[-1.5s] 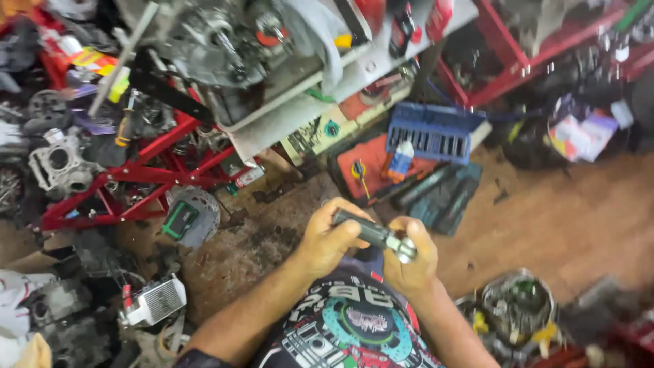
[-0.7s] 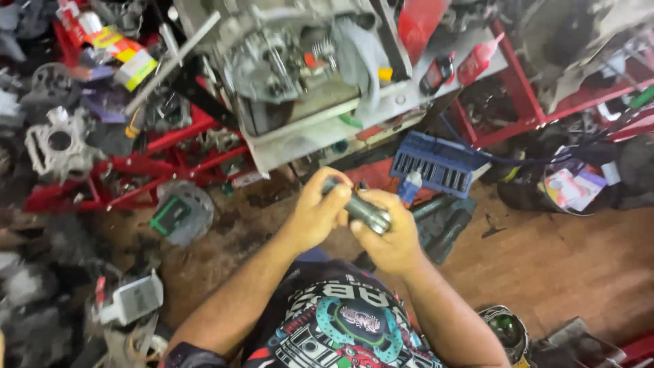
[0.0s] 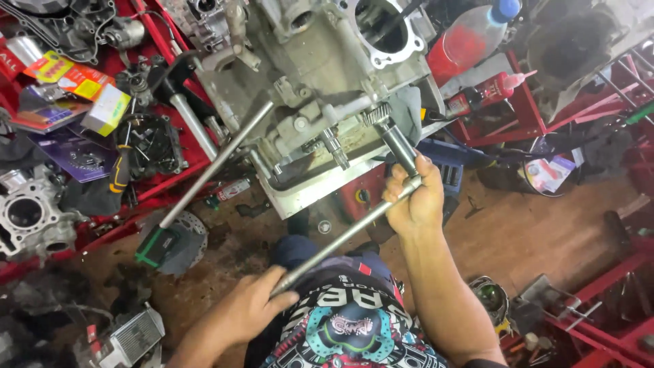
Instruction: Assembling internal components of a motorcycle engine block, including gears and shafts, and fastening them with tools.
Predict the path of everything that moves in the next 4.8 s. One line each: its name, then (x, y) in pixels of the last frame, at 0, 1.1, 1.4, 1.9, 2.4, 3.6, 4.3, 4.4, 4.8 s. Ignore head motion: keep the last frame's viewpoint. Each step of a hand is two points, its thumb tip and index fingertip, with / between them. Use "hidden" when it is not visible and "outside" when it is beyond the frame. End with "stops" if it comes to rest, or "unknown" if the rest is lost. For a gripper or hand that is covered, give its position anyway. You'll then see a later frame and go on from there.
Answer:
long wrench with deep socket: (349, 234) (374, 198) (359, 213) (356, 239) (361, 210) (346, 223) (359, 223) (367, 227) (467, 216)
left hand: (294, 293)/(279, 292) (361, 215)/(353, 208) (321, 257)/(312, 248) (300, 336)/(286, 297) (329, 246)/(319, 234) (295, 278)/(275, 274) (322, 264)/(312, 272) (331, 255)/(326, 255) (381, 108)/(388, 115)
right hand: (420, 157)/(413, 160) (395, 158)/(407, 132) (406, 148)/(400, 134) (413, 144)/(382, 144) (407, 154)/(398, 136) (404, 149)/(387, 135) (400, 160)/(390, 145) (412, 166)/(399, 149) (462, 222)/(467, 200)

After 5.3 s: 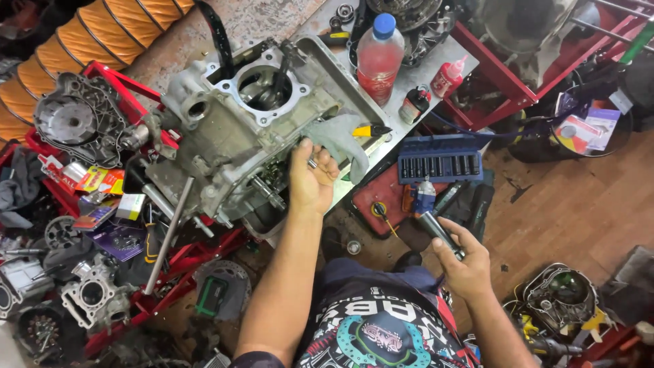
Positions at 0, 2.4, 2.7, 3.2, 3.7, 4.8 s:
long wrench with deep socket: (440, 234) hidden (461, 169) (470, 170) stops
grey cloth rag: (340, 138) (311, 136) (307, 140) (312, 146) (313, 142) (297, 162)
left hand: (307, 143)/(317, 150) (323, 154)/(326, 134) (320, 154)/(324, 136) (322, 151)/(328, 138) (324, 145)/(323, 138) (318, 170)/(307, 155)
right hand: (434, 242)/(441, 221) (423, 177)/(428, 152) (427, 178)/(427, 157) (435, 183)/(437, 161) (459, 203)/(469, 187) (463, 11)/(464, 1)

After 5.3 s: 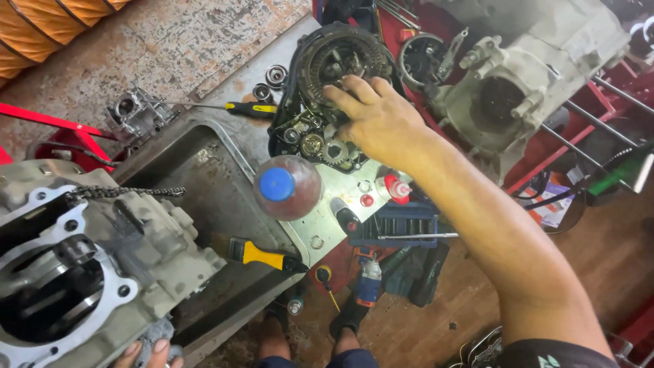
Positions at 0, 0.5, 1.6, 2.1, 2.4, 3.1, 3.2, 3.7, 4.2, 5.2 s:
grey cloth rag: (155, 340) hidden (134, 341) outside outside outside outside outside outside outside
round metal gear disc: hidden hidden (469, 328) outside outside hidden hidden hidden outside outside
right hand: (353, 136)/(341, 139) (360, 135)/(336, 131) outside/(471, 310) outside outside outside outside outside outside outside

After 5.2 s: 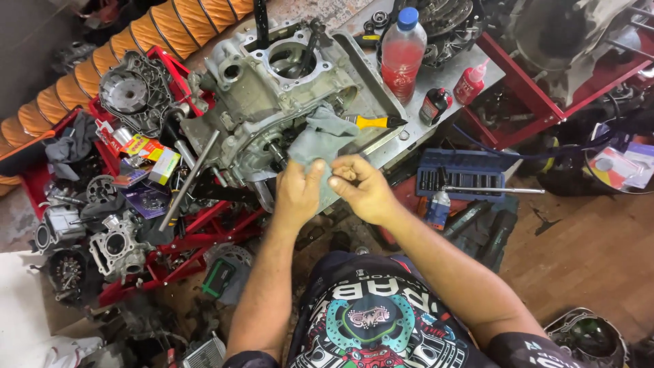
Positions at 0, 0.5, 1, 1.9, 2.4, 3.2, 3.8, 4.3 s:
grey cloth rag: (320, 143) (319, 144) (325, 142) (330, 108) stops
round metal gear disc: (341, 173) (318, 169) (326, 171) (353, 103) (342, 103) (347, 99) (364, 113) hidden
left hand: (318, 163)/(314, 162) (317, 172)/(322, 188) (327, 173)/(335, 188) (350, 136)/(350, 125) (341, 134)/(341, 107) (330, 128)/(338, 103) stops
right hand: (332, 182)/(332, 166) (332, 173)/(332, 167) (339, 171)/(341, 165) (359, 117)/(362, 113) (340, 114)/(346, 105) (345, 104)/(357, 90) (371, 121)/(376, 112) (411, 136)/(414, 133)

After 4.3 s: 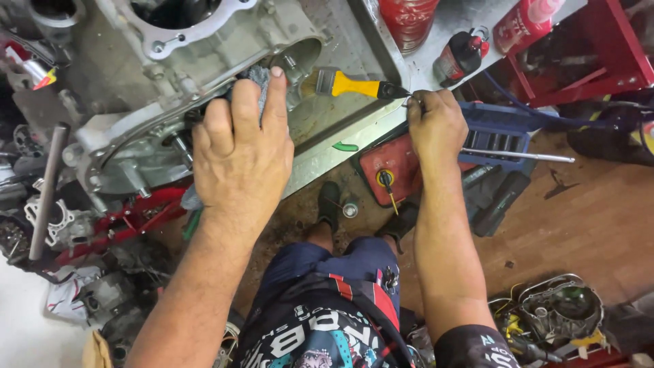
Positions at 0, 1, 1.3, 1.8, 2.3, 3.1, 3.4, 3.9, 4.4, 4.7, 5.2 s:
small steel nut: (412, 102) hidden hidden (314, 81) (291, 68) (290, 63) stops
left hand: (269, 111)/(277, 73) (265, 124)/(276, 76) (263, 126)/(276, 76) (266, 123)/(276, 77) (265, 111)/(280, 78) (265, 111)/(278, 74) (266, 112)/(278, 74) (272, 112)/(282, 74) (262, 111)/(280, 71) (258, 110)/(276, 74) (258, 106)/(279, 71)
right hand: (414, 102)/(418, 97) (416, 97)/(418, 99) (430, 101)/(434, 101) (328, 76)/(331, 78) (304, 64)/(308, 66) (308, 59)/(309, 71) (303, 56)/(308, 60) (337, 107)/(341, 109) (497, 71)/(504, 58) (492, 71)/(495, 59) (394, 163)/(396, 155)

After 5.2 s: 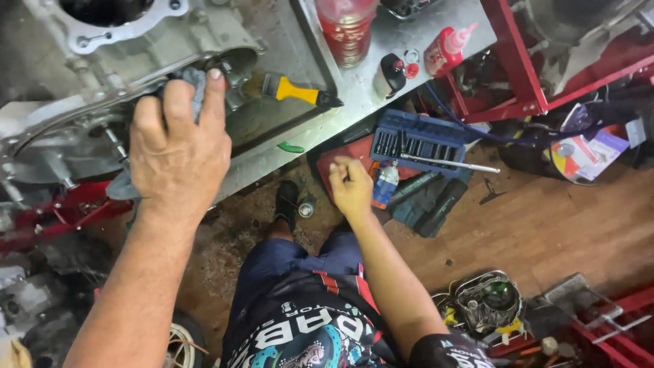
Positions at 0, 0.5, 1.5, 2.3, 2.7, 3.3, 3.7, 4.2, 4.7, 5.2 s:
grey cloth rag: (193, 84) (186, 95) (186, 89) (170, 162) stops
left hand: (194, 104)/(215, 74) (210, 129)/(215, 66) (193, 121)/(209, 79) (161, 178)/(150, 152) unknown
right hand: (338, 165)/(341, 158) (446, 209)/(446, 209) (435, 168)/(436, 167) (398, 189)/(399, 188) (332, 203)/(332, 197) (259, 164)/(255, 160) (252, 180)/(242, 175) (219, 180)/(221, 167) (184, 154)/(188, 151) (261, 192)/(259, 191)

